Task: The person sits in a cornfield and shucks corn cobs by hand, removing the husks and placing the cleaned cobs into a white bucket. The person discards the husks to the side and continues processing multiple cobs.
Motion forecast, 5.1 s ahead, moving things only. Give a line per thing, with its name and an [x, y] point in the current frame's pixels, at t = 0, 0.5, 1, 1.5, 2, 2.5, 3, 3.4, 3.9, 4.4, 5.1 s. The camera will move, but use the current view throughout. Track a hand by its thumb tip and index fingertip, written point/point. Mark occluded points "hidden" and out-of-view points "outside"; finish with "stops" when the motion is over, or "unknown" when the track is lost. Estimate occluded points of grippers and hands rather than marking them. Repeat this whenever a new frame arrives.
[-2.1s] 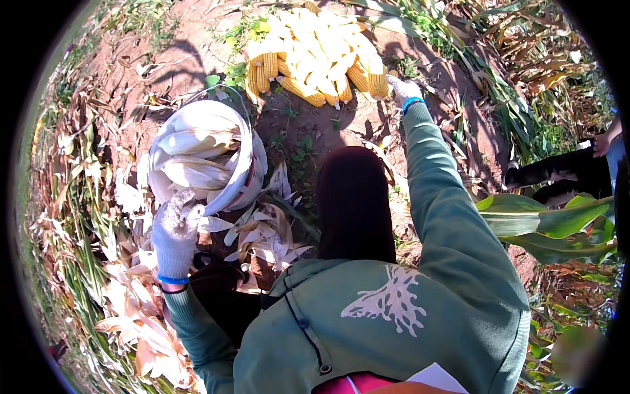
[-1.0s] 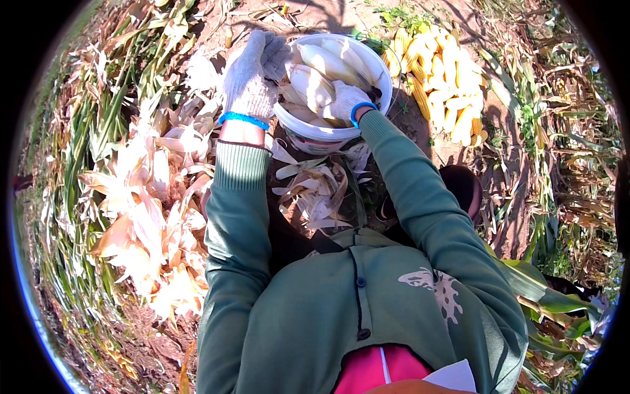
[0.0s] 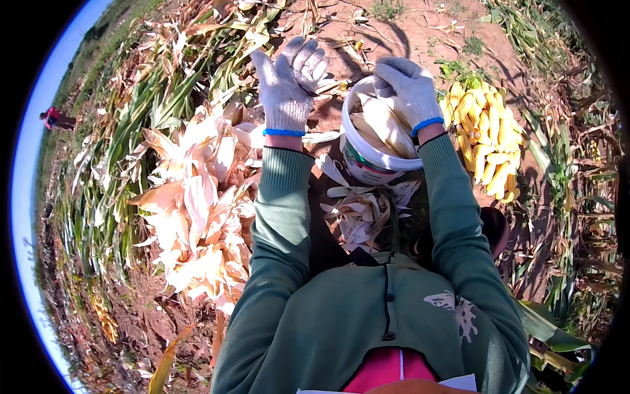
ear of corn in pale husk: [384, 122] [381, 120] [379, 119] [385, 121] [413, 133] [429, 158] [424, 169] [431, 162] [439, 164] [454, 158] [434, 141]
left hand: [248, 56]/[301, 41] [194, 77]/[229, 51] [266, 44]/[289, 36] [364, 64]/[351, 55] [397, 152]/[401, 103] [412, 175]/[403, 153] [433, 149]/[413, 126] [429, 140]/[429, 135] [414, 123]/[424, 122] [397, 166]/[394, 170] [413, 181]/[406, 166]
right hand: [381, 67]/[378, 66] [338, 72]/[334, 70] [388, 117]/[401, 114] [395, 137]/[407, 124] [441, 150]/[431, 124] [464, 149]/[453, 144] [436, 154]/[431, 142] [430, 154]/[429, 144] [442, 145]/[439, 141] [490, 140]/[477, 137] [478, 114]/[452, 107]

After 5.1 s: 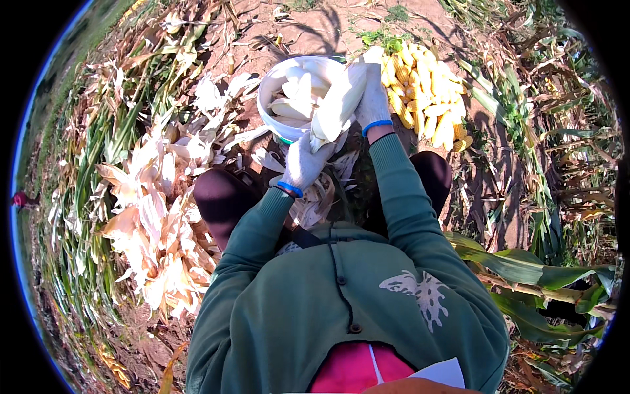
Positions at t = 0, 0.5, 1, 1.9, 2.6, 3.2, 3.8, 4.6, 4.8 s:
ear of corn in pale husk: [340, 101] [343, 100] [302, 84] [330, 108] [346, 107] [370, 117] [364, 115] [343, 119] [353, 116]
bunch of outer corn husks: hidden hidden hidden [327, 173] [313, 118] [97, 169] hidden hidden hidden
left hand: [331, 145]/[323, 134] [324, 139]/[332, 145] [308, 125]/[318, 126] [343, 155]/[329, 159] [332, 146]/[317, 138] [122, 197]/[106, 203] [87, 208]/[79, 208] [296, 132]/[302, 130] [299, 134]/[305, 136]
right hand: [379, 64]/[354, 66] [355, 79]/[350, 80] [327, 113]/[338, 100] [325, 89]/[323, 89] [340, 86]/[335, 89] [368, 94]/[357, 102] [375, 94]/[358, 95] [346, 114]/[346, 103] [348, 111]/[356, 99]

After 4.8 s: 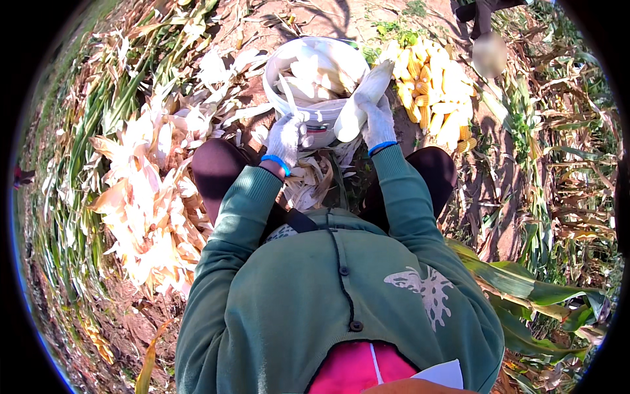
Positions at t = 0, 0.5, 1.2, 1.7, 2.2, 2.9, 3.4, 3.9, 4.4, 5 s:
ear of corn in pale husk: [361, 102] [332, 108] [334, 123] [336, 117] [406, 111] [372, 95] [324, 123] [338, 120] [348, 108] [359, 115]
pale husk strips: hidden hidden hidden hidden hidden hidden hidden hidden [325, 98] [313, 109]
left hand: [303, 115]/[309, 117] [325, 119]/[337, 118] [322, 124]/[328, 126] [304, 109]/[318, 103] [221, 116]/[216, 109] [118, 161]/[99, 149] [327, 107]/[338, 109] [322, 92]/[336, 93] [318, 103]/[325, 110] [313, 103]/[320, 107]
right hand: [357, 97]/[366, 85] [346, 100]/[344, 92] [340, 113]/[329, 113] [354, 101]/[339, 100] [410, 97]/[404, 98] [381, 90]/[369, 86] [327, 137]/[335, 112] [340, 127]/[333, 126] [353, 120]/[341, 116] [365, 109]/[353, 111]

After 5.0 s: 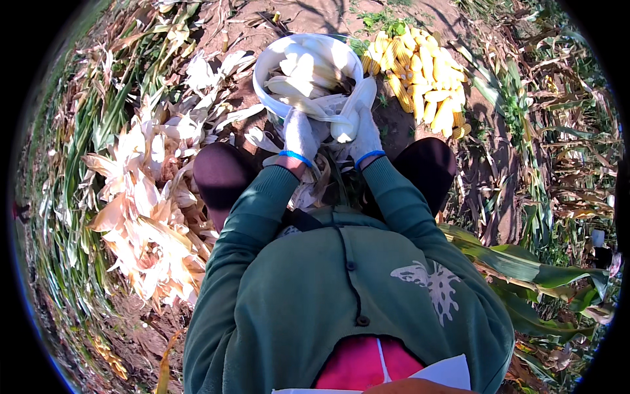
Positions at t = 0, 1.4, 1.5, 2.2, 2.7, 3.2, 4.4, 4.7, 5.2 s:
ear of corn in pale husk: [354, 110] [356, 109] [357, 110] [388, 119] [372, 117] [359, 105] [335, 119] [332, 121] [357, 105]
pale husk strips: [308, 107] [325, 152] [323, 147] [307, 100] hidden hidden hidden hidden hidden
left hand: [307, 102]/[314, 105] [335, 125]/[336, 122] [336, 123]/[336, 121] [317, 103]/[317, 101] [131, 174]/[105, 175] [216, 94]/[212, 80] [309, 86]/[316, 91] [299, 93]/[306, 96] [304, 95]/[312, 97]
right hand: [360, 104]/[348, 107] [365, 110]/[348, 105] [366, 110]/[349, 104] [399, 109]/[392, 106] [380, 106]/[370, 104] [362, 105]/[347, 104] [334, 123]/[337, 120] [331, 127]/[334, 123] [366, 107]/[350, 105]

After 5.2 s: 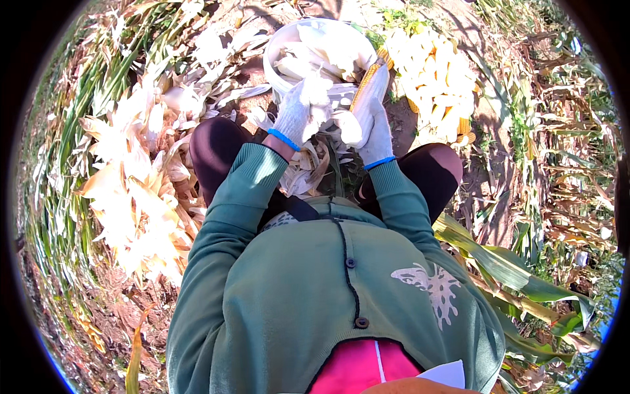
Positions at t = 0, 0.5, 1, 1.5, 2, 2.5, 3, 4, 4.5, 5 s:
ear of corn in pale husk: [367, 97] [388, 110] [404, 120] [375, 107] [333, 61] hidden hidden [346, 111] [380, 82] [342, 70]
thin inner husk piece: [317, 98] [350, 133] [332, 117] hidden hidden hidden hidden hidden hidden hidden
left hand: [315, 78]/[323, 81] [361, 141]/[353, 141] [334, 119]/[326, 119] [109, 182]/[88, 192] [165, 103]/[155, 77] [358, 155]/[361, 139] [366, 181]/[373, 176] [288, 99]/[332, 109] [336, 152]/[350, 136] [397, 172]/[388, 139]
right hand: [376, 99]/[360, 95] [395, 101]/[382, 100] [415, 109]/[406, 111] [379, 94]/[372, 98] [330, 80]/[349, 61] [301, 130]/[303, 116] [311, 122]/[311, 109] [353, 106]/[339, 105] [364, 96]/[373, 102] [359, 91]/[368, 79]

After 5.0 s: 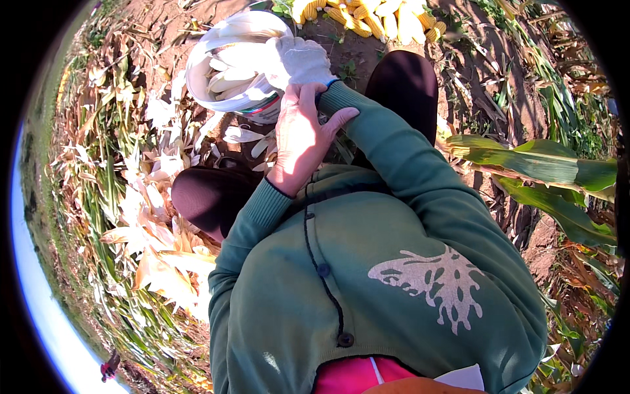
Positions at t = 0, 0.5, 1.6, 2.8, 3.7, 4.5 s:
ear of corn in pale husk: [248, 57] [247, 94] [231, 129] [253, 111] [268, 85] [307, 48]
left hand: [351, 112]/[321, 87] [320, 103]/[331, 110] [332, 129]/[344, 122] [278, 2]/outside [233, 132]/[236, 128] [269, 104]/[286, 107]
right hand: [278, 61]/[277, 45] [275, 93]/[272, 80] [284, 130]/[281, 122] [271, 109]/[269, 102] [284, 94]/[278, 76] [303, 41]/[299, 44]

